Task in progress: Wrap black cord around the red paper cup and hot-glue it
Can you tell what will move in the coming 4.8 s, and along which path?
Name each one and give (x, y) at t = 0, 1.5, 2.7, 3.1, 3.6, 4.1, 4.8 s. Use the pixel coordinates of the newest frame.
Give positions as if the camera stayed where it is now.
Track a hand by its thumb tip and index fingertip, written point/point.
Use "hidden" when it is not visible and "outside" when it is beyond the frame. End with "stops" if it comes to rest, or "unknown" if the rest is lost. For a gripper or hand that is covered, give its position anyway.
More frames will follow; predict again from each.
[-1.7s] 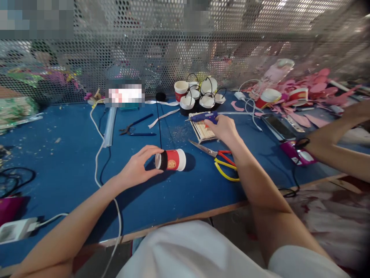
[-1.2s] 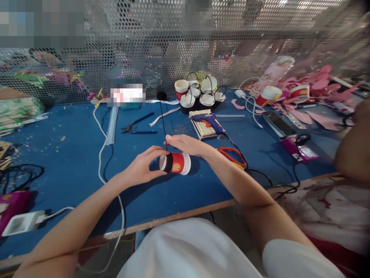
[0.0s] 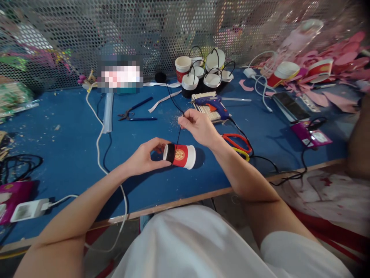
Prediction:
red paper cup with black band: (180, 155) (182, 154) (180, 153) (181, 155) (176, 146) (174, 145) (171, 141)
blue hot glue gun: (214, 103) (214, 103) (214, 103) (214, 103) (211, 103) (215, 92) (199, 133)
black cord: (182, 118) (173, 125) (172, 122) (169, 123) (170, 113) stops
left hand: (170, 164)/(171, 145) (169, 160)/(176, 149) (171, 161)/(171, 146) (171, 163)/(175, 147) (166, 156)/(169, 140) (163, 152)/(168, 138) (163, 149)/(165, 133)
right hand: (178, 118)/(185, 125) (171, 134)/(179, 138) (169, 133)/(176, 138) (167, 133)/(173, 139) (218, 111)/(218, 108) (216, 110)/(219, 99) (195, 141)/(199, 141)

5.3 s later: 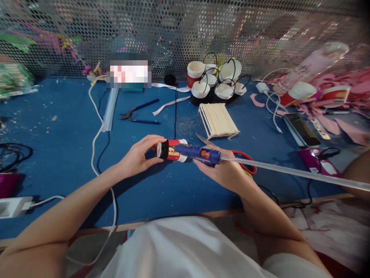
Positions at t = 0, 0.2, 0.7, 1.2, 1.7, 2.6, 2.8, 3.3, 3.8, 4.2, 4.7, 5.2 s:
left hand: (163, 159)/(167, 141) (163, 159)/(166, 141) (163, 160)/(167, 142) (162, 159)/(168, 143) (159, 156)/(167, 147) (159, 157)/(169, 152) (159, 157)/(169, 152) (159, 158)/(169, 152) (159, 157)/(168, 148) (162, 161)/(166, 144) (164, 162)/(164, 142) (162, 161)/(168, 148)

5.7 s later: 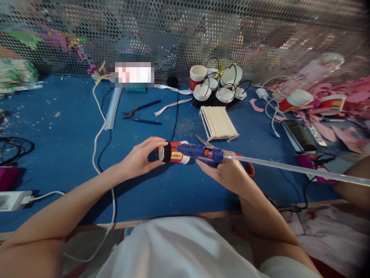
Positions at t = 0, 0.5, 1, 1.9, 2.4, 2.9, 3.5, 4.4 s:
red paper cup with black band: (175, 153) (173, 151) (173, 149) (181, 162) (182, 165) (182, 173) (184, 170) (183, 167)
blue hot glue gun: (205, 153) (204, 159) (226, 120) stops
black cord: (176, 120) (176, 120) (176, 120) (176, 120) (194, 134) (191, 134) (184, 136) (182, 135)
left hand: (164, 162)/(168, 145) (165, 161)/(164, 142) (163, 160)/(165, 142) (166, 168)/(174, 156) (169, 173)/(175, 151) (170, 180)/(176, 160) (169, 174)/(178, 163) (171, 175)/(177, 156)
right hand: (200, 160)/(199, 162) (200, 166)/(197, 165) (218, 128)/(221, 125) unknown

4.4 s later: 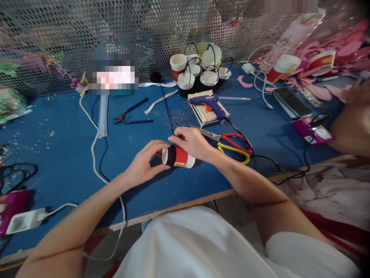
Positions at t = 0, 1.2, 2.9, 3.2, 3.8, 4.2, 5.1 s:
red paper cup with black band: (179, 157) (178, 160) (170, 148) (168, 148) (165, 147) stops
blue hot glue gun: (210, 103) (210, 103) hidden (195, 118) (195, 138) (197, 141) (196, 147)
black cord: (172, 127) (170, 130) (159, 116) stops
left hand: (169, 167)/(171, 148) (171, 168)/(171, 150) (162, 158)/(162, 140) (160, 156)/(159, 140) (159, 157)/(158, 140) stops

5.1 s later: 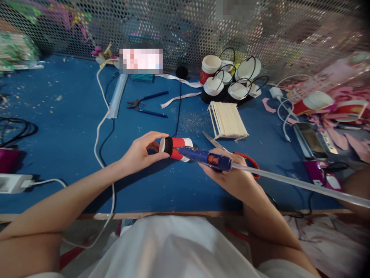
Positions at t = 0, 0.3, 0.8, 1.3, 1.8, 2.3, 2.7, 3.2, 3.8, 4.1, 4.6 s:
red paper cup with black band: (176, 148) (176, 148) (176, 148) (177, 151) (179, 156) (181, 156) (180, 155) (179, 153) (177, 152) (177, 152) (181, 156)
blue hot glue gun: (210, 159) (211, 159) (210, 162) (214, 157) (215, 152) (215, 151) (216, 154) (214, 158) (212, 162) (213, 160) (214, 152)
left hand: (168, 157)/(170, 137) (168, 157)/(170, 137) (168, 157)/(170, 137) (168, 160)/(173, 141) (166, 161)/(174, 149) (166, 161)/(175, 153) (166, 161)/(174, 148) (168, 162)/(172, 142) (169, 158)/(169, 140) (169, 160)/(170, 140) (169, 165)/(175, 147)
right hand: (203, 163)/(206, 163) (203, 164)/(206, 163) (204, 166)/(206, 164) (205, 164)/(208, 164) (206, 159)/(207, 155) (207, 159)/(209, 159) (206, 161)/(208, 157) (206, 165)/(205, 163) (205, 169)/(209, 168) (205, 166)/(209, 166) (205, 159)/(207, 158)

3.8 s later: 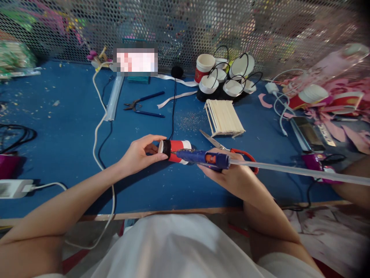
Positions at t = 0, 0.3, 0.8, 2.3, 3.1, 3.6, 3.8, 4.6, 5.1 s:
red paper cup with black band: (175, 151) (175, 151) (178, 155) (178, 151) (180, 153) (179, 153) (179, 154) (182, 160) (182, 161)
blue hot glue gun: (208, 159) (209, 157) (209, 149) (215, 136) (217, 138) (236, 111) (231, 107) (233, 114) (233, 114)
black cord: (173, 116) (173, 116) (173, 116) (173, 116) (173, 116) (173, 116) (173, 116) (173, 116) (191, 131)
left hand: (166, 157)/(166, 140) (166, 159)/(167, 140) (167, 164)/(172, 146) (163, 157)/(172, 149) (164, 159)/(173, 152) (165, 159)/(173, 150) (165, 160)/(173, 151) (167, 167)/(177, 158) (169, 170)/(175, 147)
right hand: (202, 166)/(206, 165) (202, 164)/(205, 163) (202, 157)/(204, 155) (207, 141)/(215, 147) (208, 143)/(216, 149) (227, 117)/(233, 120) (226, 109)/(232, 116) (173, 138)/(175, 147) (187, 138)/(189, 138)

